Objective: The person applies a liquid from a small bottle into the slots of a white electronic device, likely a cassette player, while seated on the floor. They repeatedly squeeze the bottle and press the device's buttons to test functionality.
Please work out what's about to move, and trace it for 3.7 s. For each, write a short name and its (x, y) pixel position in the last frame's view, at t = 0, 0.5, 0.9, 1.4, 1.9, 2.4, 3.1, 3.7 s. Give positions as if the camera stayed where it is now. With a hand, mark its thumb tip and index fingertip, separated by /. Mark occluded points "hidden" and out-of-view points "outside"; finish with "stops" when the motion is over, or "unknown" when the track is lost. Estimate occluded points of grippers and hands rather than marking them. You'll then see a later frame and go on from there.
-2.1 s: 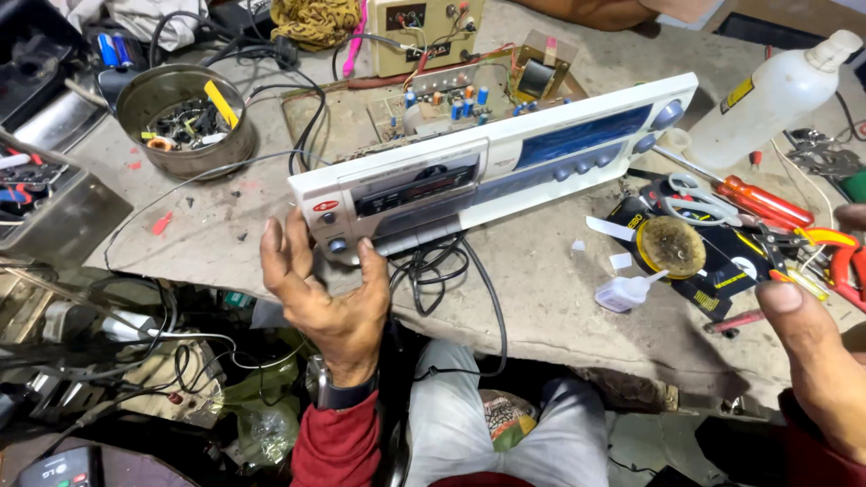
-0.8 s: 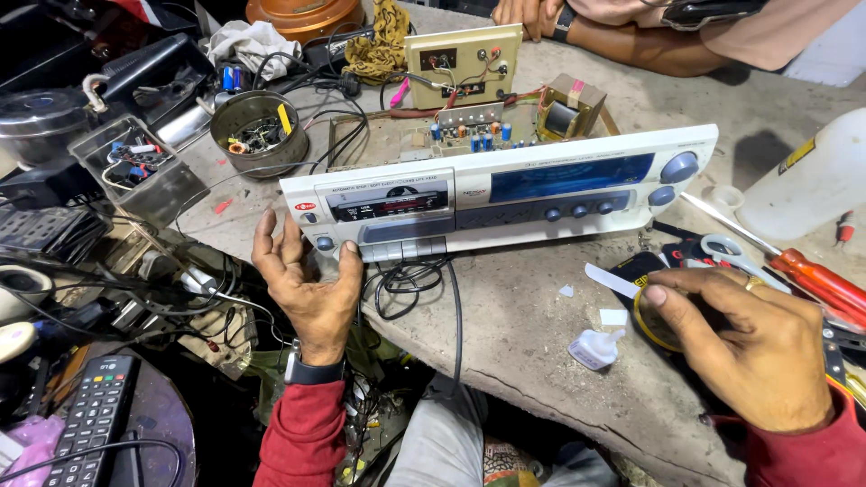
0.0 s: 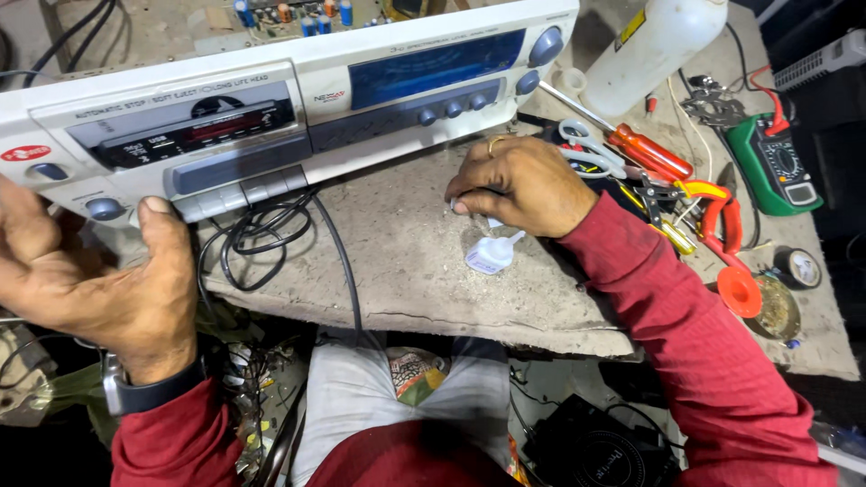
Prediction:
white cassette player: (304, 115) (308, 119) (307, 117) (310, 116) (307, 124) (299, 115) (308, 136) (307, 129)
tiny white plastic piece: (452, 204) (532, 221) (527, 229) (521, 237) (513, 237) (508, 235) (512, 238) (515, 242)
left hand: (158, 225)/(34, 199) (166, 230)/(88, 211) (164, 231)/(75, 211) (170, 230)/(73, 207) (157, 231)/(48, 206) (150, 218)/outside (160, 238)/(49, 204) (156, 225)/(36, 195)
right hand: (459, 209)/(457, 193) (549, 226)/(546, 211) (543, 234)/(538, 213) (540, 241)/(532, 225) (529, 248)/(527, 232) (512, 254)/(523, 222) (523, 245)/(511, 241) (502, 250)/(503, 221)

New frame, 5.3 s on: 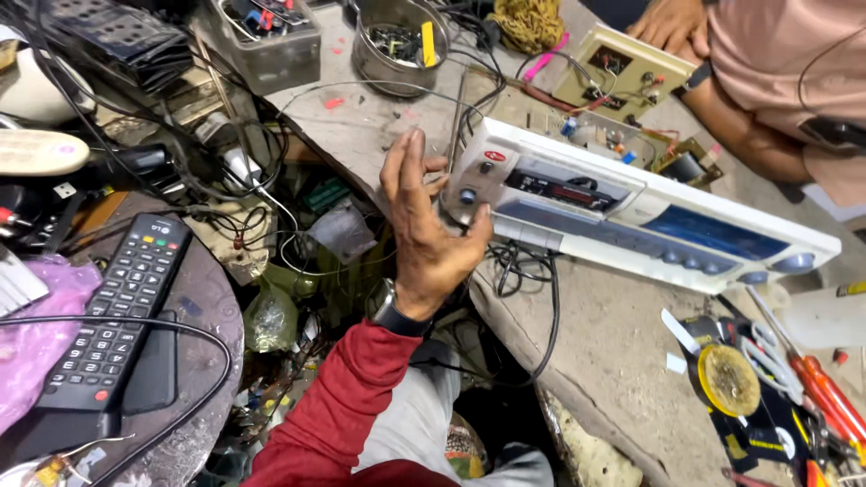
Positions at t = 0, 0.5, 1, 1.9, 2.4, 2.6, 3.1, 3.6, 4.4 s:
white cassette player: (633, 216) (612, 206) (609, 200) (602, 193) stops
left hand: (480, 210)/(412, 136) (475, 207)/(410, 136) (477, 205)/(416, 131) (483, 205)/(439, 139) (484, 200)/(453, 146) stops

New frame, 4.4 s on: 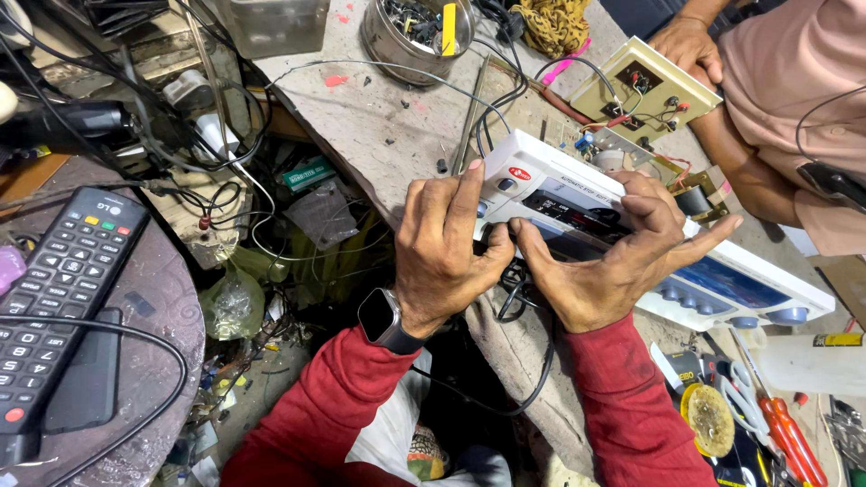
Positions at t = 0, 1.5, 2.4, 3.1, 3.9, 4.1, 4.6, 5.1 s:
white cassette player: (639, 235) (643, 256) (651, 275) (661, 279) (657, 277) (657, 276) (662, 277) (648, 256)
left hand: (496, 224)/(475, 161) (491, 230)/(475, 166) (498, 237)/(483, 179) (498, 240)/(481, 180) (497, 239)/(480, 179) (495, 240)/(479, 179) (495, 240)/(479, 178) (492, 230)/(473, 165)
right hand: (515, 220)/(628, 196) (604, 241)/(765, 184) (694, 252)/(693, 222) (671, 259)/(688, 235) (636, 239)/(658, 227) (630, 239)/(660, 225) (634, 240)/(660, 225) (606, 267)/(689, 206)

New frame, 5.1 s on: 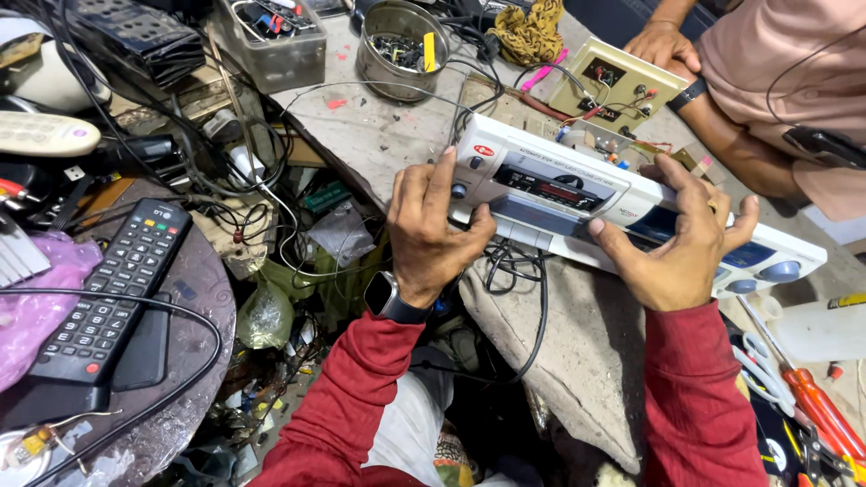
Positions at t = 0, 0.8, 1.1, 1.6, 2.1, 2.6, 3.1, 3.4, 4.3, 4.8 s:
white cassette player: (622, 210) (601, 196) (594, 194) (598, 195) (593, 195) (596, 194) (606, 198) (604, 201) (611, 208) (609, 200)
right hand: (592, 230)/(659, 164) (660, 214)/(755, 147) (718, 218)/(804, 165) unknown

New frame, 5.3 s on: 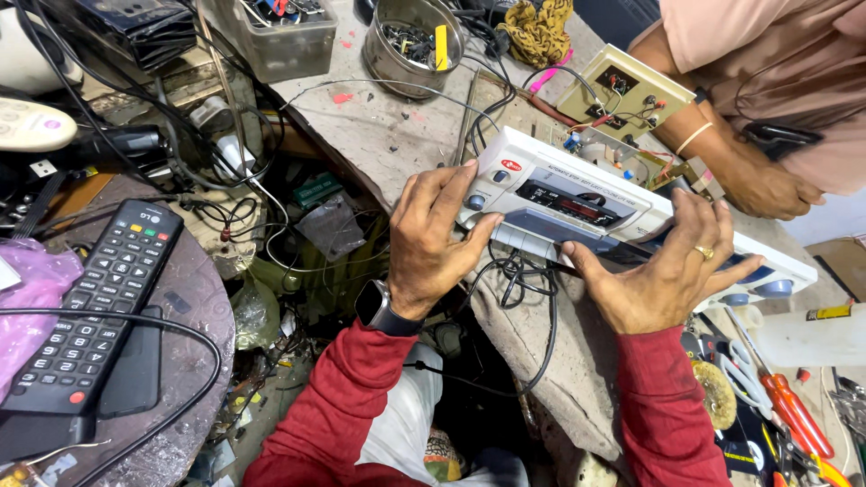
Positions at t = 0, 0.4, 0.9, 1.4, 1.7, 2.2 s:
right hand: (568, 247)/(677, 194) (584, 254)/(694, 193) (605, 278)/(618, 266) (563, 284)/(577, 257) (563, 295)/(573, 257) (558, 303)/(572, 255)

